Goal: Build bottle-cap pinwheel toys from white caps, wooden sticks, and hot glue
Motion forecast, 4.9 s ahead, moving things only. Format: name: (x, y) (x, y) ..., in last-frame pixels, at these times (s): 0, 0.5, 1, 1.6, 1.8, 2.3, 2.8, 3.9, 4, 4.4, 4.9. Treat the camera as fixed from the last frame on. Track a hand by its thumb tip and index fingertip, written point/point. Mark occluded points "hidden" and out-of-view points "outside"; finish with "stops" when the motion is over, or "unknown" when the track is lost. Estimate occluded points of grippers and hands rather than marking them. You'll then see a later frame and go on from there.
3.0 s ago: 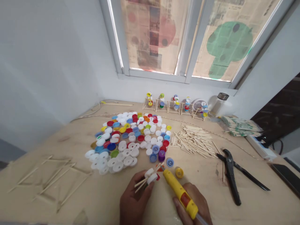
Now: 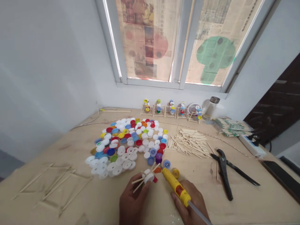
white-cap pinwheel with stick spokes: (149, 176) (148, 176) (149, 176) (149, 177) (149, 177) (151, 178) (153, 179) (154, 181) (154, 181) (155, 182) (159, 185)
yellow hot glue gun: (176, 186) (227, 164) (230, 168) (229, 172) stops
yellow bottle cap: (175, 173) (175, 173) (175, 173) (175, 173) (175, 173) (175, 176) (173, 170) (165, 173) (165, 173) (166, 173) (171, 180)
left hand: (150, 181)/(145, 177) (149, 182)/(144, 176) (149, 181)/(143, 176) (148, 184)/(143, 176) (149, 183)/(144, 175) (151, 185)/(147, 175) (153, 185)/(152, 176) (153, 185)/(152, 179) (153, 186)/(153, 179) (154, 186)/(153, 180) (157, 191)/(154, 173)
right hand: (173, 196)/(174, 193) (225, 169)/(225, 172) (237, 177)/(231, 169) (191, 180)/(187, 172) (177, 181)/(175, 172) (176, 181)/(175, 176) (175, 177)/(169, 165) (166, 179)/(160, 170) (166, 179)/(160, 171) (166, 180)/(161, 168) (164, 189)/(160, 175)

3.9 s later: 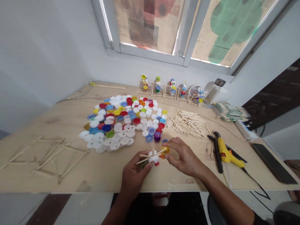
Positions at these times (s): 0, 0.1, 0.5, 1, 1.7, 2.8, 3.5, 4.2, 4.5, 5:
white-cap pinwheel with stick spokes: (153, 157) (153, 157) (154, 158) (158, 160) (158, 160) (145, 158) (144, 157) (142, 155) (140, 155) (139, 155)
yellow bottle cap: (165, 150) (166, 150) (167, 150) (171, 157) (171, 161) (157, 160) (157, 160) (155, 155) (154, 155) (152, 155)
purple bottle cap: (157, 134) (157, 134) (157, 134) (157, 134) (157, 134) (157, 135) (168, 146) (167, 155) stops
translucent blue bottle cap: (151, 131) (151, 131) (151, 131) (151, 131) (151, 131) (151, 131) (151, 131) (151, 131) (152, 131) (165, 137)
left hand: (153, 160)/(152, 155) (153, 161)/(152, 155) (154, 161)/(153, 156) (157, 165)/(153, 150) (155, 169)/(154, 157) (145, 162)/(143, 161) (144, 160)/(143, 161) (143, 158)/(143, 156) (141, 160)/(141, 154) (139, 158)/(140, 154)
right hand: (166, 156)/(160, 148) (166, 155)/(160, 148) (166, 157)/(161, 146) (164, 164)/(160, 152) (159, 164)/(161, 159) (156, 140)/(158, 135) (168, 151)/(164, 145) (169, 143)/(166, 139) (154, 135)/(153, 134) (166, 139)/(164, 140)

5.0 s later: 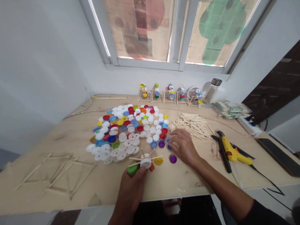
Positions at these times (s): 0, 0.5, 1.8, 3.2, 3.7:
white-cap pinwheel with stick spokes: (146, 162) (146, 161) (144, 160) (146, 161) (155, 164)
yellow bottle cap: (158, 161) (159, 159) (157, 158) (159, 159) (167, 164)
translucent blue bottle cap: (169, 141) (178, 149) (177, 153) stops
red bottle cap: (163, 136) (163, 136) (162, 136) (169, 166) (169, 166)
left hand: (146, 165)/(146, 161) (146, 165)/(146, 161) (145, 164)/(143, 160) (147, 165)/(145, 161) (156, 169)/(154, 160)
right hand: (170, 143)/(168, 145) (172, 148)/(170, 150) (165, 134)/(166, 135) (172, 159)/(173, 162) (157, 171)/(159, 163)

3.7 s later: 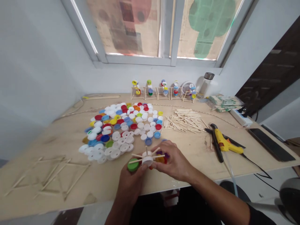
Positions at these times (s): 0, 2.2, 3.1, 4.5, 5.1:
yellow hot glue gun: (222, 141) (240, 135) (177, 167) (175, 164) (175, 165)
yellow bottle cap: (160, 159) (158, 161) (152, 156) stops
left hand: (148, 164)/(147, 155) (148, 165)/(143, 161) (144, 163)/(137, 157) stops
right hand: (150, 165)/(151, 158) (231, 141)/(228, 138) (174, 174)/(174, 178) (170, 171)/(174, 177) (170, 172)/(174, 177)

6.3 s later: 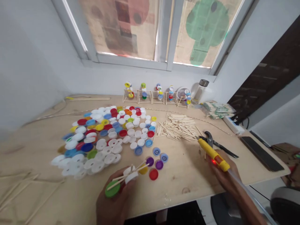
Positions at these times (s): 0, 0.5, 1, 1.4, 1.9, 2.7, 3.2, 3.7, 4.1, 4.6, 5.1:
yellow hot glue gun: (213, 155) (216, 147) (216, 151) (216, 151) (216, 151) (216, 151) (216, 151) (216, 151) (216, 151) (216, 151) (214, 149)
red bottle cap: (153, 174) (153, 174) (153, 174) (153, 174) (153, 174) (155, 163) (147, 165) stops
left hand: (133, 177)/(127, 170) (133, 178)/(127, 171) (132, 180)/(127, 169) (131, 181)/(125, 171) (130, 180)/(125, 171) (131, 180)/(126, 172) (132, 180)/(128, 170) (132, 181)/(128, 172) (133, 179)/(129, 171) (129, 178)/(126, 176) (131, 176)/(128, 175)
right hand: (208, 158)/(208, 157) (220, 153)/(217, 147) (226, 157)/(223, 148) (160, 179)/(156, 172) (152, 178)/(152, 172) (156, 168)/(152, 161) (147, 170)/(142, 164) (145, 172)/(141, 166) (144, 172)/(140, 164) (193, 149)/(188, 142) (224, 160)/(219, 150)

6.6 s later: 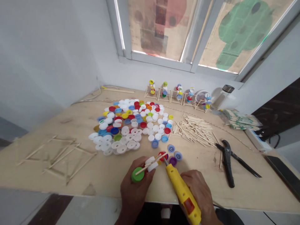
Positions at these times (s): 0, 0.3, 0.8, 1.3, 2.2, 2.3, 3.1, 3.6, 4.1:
yellow hot glue gun: (182, 192) (181, 189) (181, 185) stops
right hand: (182, 198)/(178, 186) (181, 192)/(178, 187) (179, 185)/(178, 186) (179, 186)/(179, 186) (179, 184)/(181, 186) (180, 186)/(181, 187) (179, 182)/(181, 187) stops

